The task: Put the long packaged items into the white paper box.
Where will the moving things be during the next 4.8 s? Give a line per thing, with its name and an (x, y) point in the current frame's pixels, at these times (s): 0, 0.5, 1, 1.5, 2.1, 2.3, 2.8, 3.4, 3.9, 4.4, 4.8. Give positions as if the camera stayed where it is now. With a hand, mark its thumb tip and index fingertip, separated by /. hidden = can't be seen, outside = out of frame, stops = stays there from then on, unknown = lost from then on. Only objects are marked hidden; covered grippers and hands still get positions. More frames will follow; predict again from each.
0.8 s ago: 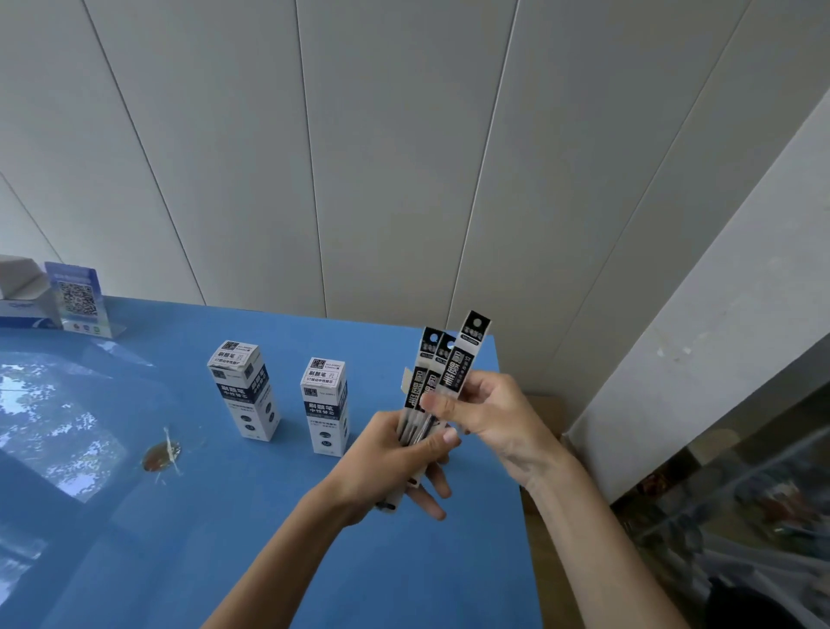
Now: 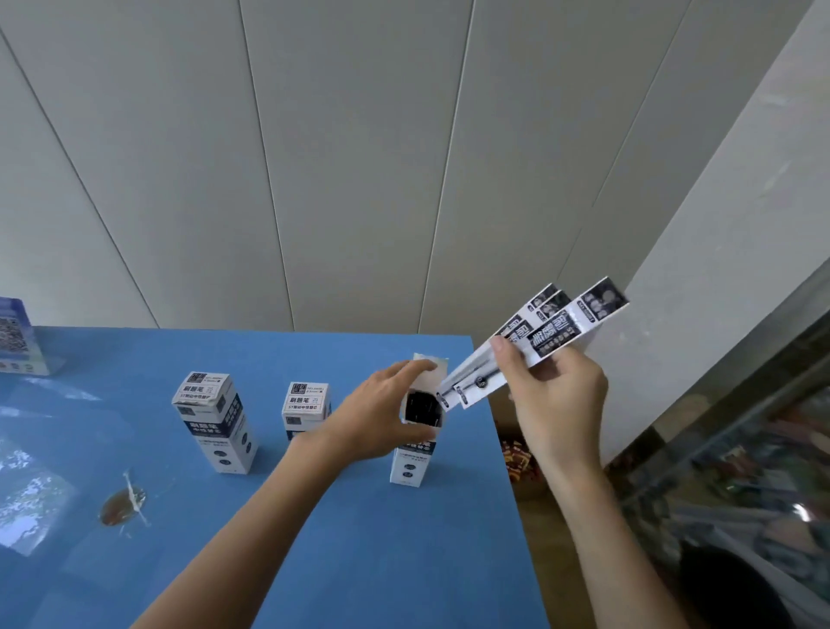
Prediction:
bunch of long black-and-white pen refill packets: (528, 345) (495, 353) (448, 364) (430, 382) hidden hidden hidden hidden hidden hidden hidden
left hand: (438, 427)/(437, 360) (444, 429)/(422, 388) (440, 432)/(410, 402) (437, 426)/(409, 401) (439, 422)/(416, 397) (437, 423)/(417, 398) (443, 423)/(414, 377) (425, 434)/(412, 408) (426, 425)/(406, 396) (425, 426)/(404, 401) (407, 408)/(404, 402)
right hand: (498, 340)/(504, 362) (474, 349)/(494, 378) (435, 365)/(451, 385) (405, 398)/(432, 384) (433, 397)/(430, 395) (431, 398)/(427, 399) (451, 395)/(454, 373) (434, 405)/(441, 375) (427, 397)/(426, 385) (427, 403)/(422, 394) (426, 404)/(420, 397)

